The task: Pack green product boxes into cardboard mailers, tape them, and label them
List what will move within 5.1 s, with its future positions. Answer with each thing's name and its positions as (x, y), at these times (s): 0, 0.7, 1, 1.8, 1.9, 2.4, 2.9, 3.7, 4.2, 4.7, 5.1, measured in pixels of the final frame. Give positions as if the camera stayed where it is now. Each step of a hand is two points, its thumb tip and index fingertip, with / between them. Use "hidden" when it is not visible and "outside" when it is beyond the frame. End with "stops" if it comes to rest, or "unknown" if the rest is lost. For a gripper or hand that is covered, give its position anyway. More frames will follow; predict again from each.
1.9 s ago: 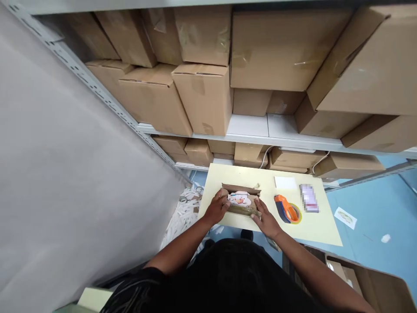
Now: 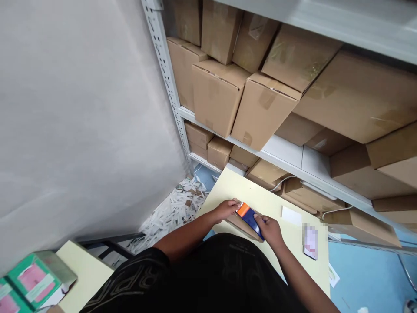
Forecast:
small cardboard mailer box: (241, 223) (244, 222) (245, 222) (246, 219) (246, 219) (252, 220) (253, 219) (255, 220) (249, 218) (245, 219) (246, 210)
orange and blue tape dispenser: (250, 219) (254, 224) (253, 224) (253, 222) (253, 221) (253, 221) (276, 231) (275, 254) (280, 232) stops
left hand: (243, 204)/(242, 209) (219, 200)/(222, 202) (228, 206)/(230, 203) (225, 199)/(227, 201) (227, 200)/(229, 203) (238, 208)/(245, 202) (237, 209)/(245, 201) (238, 207)/(244, 199) (236, 205)/(233, 199) (231, 211)/(232, 201) (227, 214)/(228, 204)
right hand: (255, 215)/(261, 229) (257, 218)/(263, 231) (257, 218)/(261, 229) (258, 214)/(261, 226) (258, 214)/(261, 226) (257, 214)/(260, 223) (275, 223)/(283, 238) (280, 240)/(276, 252) (276, 234)/(278, 236) unknown

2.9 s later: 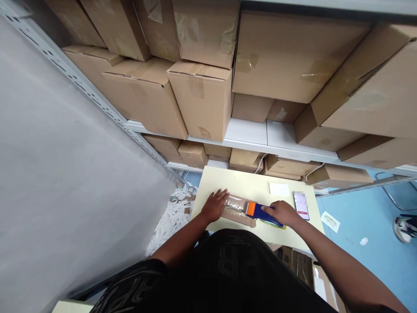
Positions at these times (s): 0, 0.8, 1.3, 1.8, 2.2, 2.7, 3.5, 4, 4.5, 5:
small cardboard mailer box: (238, 210) (241, 210) (237, 210) (232, 213) (233, 202) (236, 200) (236, 200) (232, 199) (232, 201) (228, 201)
orange and blue tape dispenser: (263, 213) (272, 232) (272, 210) (269, 212) (269, 212) (273, 210) (276, 240) (246, 246) (244, 238) (246, 212)
left hand: (224, 204)/(230, 194) (224, 203)/(229, 193) (222, 201)/(219, 195) (218, 210)/(218, 198) (217, 213)/(216, 202) (239, 221)/(238, 220) (266, 205)/(263, 205) (250, 203)/(255, 196) (222, 202)/(221, 187) (232, 228)/(235, 205)
right hand: (260, 206)/(271, 217) (273, 217)/(272, 230) (268, 214)/(271, 214) unknown

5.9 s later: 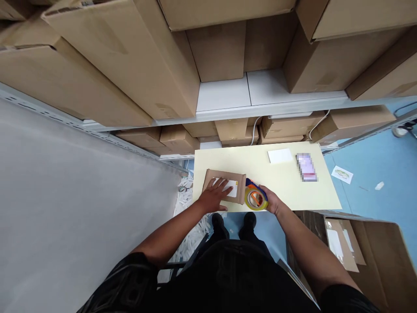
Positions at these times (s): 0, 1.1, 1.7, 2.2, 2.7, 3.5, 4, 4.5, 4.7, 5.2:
small cardboard mailer box: (225, 186) (227, 178) (230, 176) hidden hidden (228, 180) (235, 183) (237, 181) (239, 171) (239, 169)
orange and blue tape dispenser: (255, 196) (250, 185) (257, 204) (266, 225) (278, 164) (242, 89) stops
left hand: (230, 209)/(233, 187) (233, 201)/(233, 181) (242, 199)/(237, 178) unknown
right hand: (258, 186)/(252, 190) (255, 178)/(251, 182) unknown

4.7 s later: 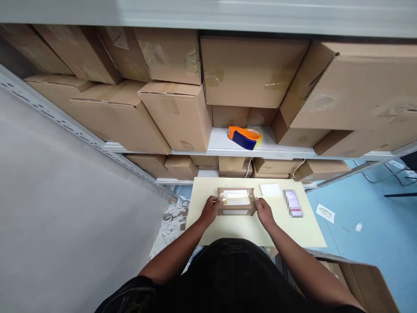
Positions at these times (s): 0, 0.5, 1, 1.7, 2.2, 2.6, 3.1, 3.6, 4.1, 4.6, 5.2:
white adhesive label: (271, 190) (271, 190) (271, 190) (270, 187) (270, 187) (278, 187) (282, 186) (297, 192) (296, 191) (267, 185) (245, 195)
left hand: (220, 199)/(219, 202) (224, 198)/(224, 197) (269, 197)/(270, 194) (265, 192)/(266, 192) (270, 193)/(269, 192) (281, 183)/(283, 186) (277, 186)/(279, 179) (274, 188)/(277, 183) (289, 183)/(286, 189) (259, 191)/(256, 197) (219, 211)/(222, 213)
right hand: (256, 199)/(253, 204) (261, 208)/(259, 210) (280, 231)/(277, 236) (285, 226)/(281, 230) (284, 212)/(281, 216) (281, 192)/(285, 185) (291, 181)/(289, 184) (306, 189)/(308, 194) (314, 189)/(312, 193) (273, 190)/(269, 190) (238, 208)/(239, 204)

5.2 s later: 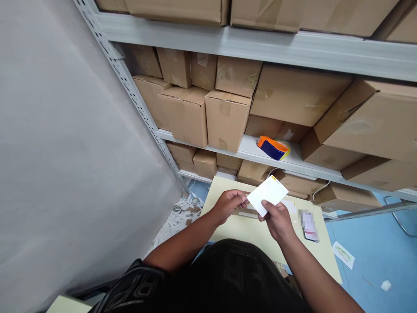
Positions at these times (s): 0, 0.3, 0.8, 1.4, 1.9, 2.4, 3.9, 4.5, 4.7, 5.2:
small cardboard mailer box: (246, 210) (246, 210) (246, 210) (246, 210) (246, 210) (246, 210) (246, 210) (252, 203) (254, 204) (282, 205)
white adhesive label: (267, 195) (264, 201) (265, 203) (264, 199) (251, 198) (239, 203) (255, 200) (252, 201) (253, 202) (281, 204)
left hand: (248, 197)/(247, 201) (246, 205)/(245, 208) (248, 206)/(246, 209) (250, 201)/(248, 206) (245, 200)/(247, 202) (219, 208)/(220, 210) (245, 200)/(244, 201) (240, 199)/(233, 195) (243, 203)/(239, 203) (265, 202)/(263, 197)
right hand: (262, 200)/(262, 199) (259, 207)/(259, 205) (260, 208)/(259, 206) (260, 204)/(258, 203) (252, 201)/(252, 201) (252, 196)/(251, 202) (267, 206)/(265, 206) (266, 207)/(267, 203) (269, 207)/(267, 207) (304, 217)/(298, 217)

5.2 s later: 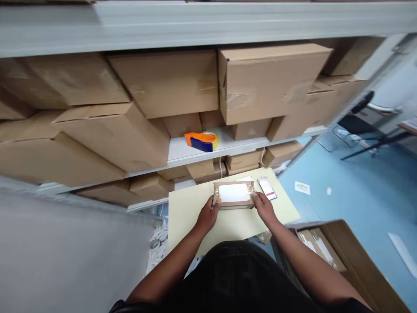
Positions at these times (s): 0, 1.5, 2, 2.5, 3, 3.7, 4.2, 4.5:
small cardboard mailer box: (234, 194) (351, 261) (339, 249) hidden hidden hidden hidden hidden
white adhesive label: (234, 192) (343, 258) hidden hidden hidden hidden hidden hidden
left hand: (218, 201)/(218, 195) (331, 228)/(325, 230) (247, 217)/(246, 219) (213, 219)/(214, 220) (203, 249)/(204, 247) outside outside outside
right hand: (255, 194)/(252, 195) (383, 276)/(370, 274) (298, 217)/(294, 219) (256, 203)/(256, 206) (233, 199)/(234, 201) outside/(188, 304) outside outside

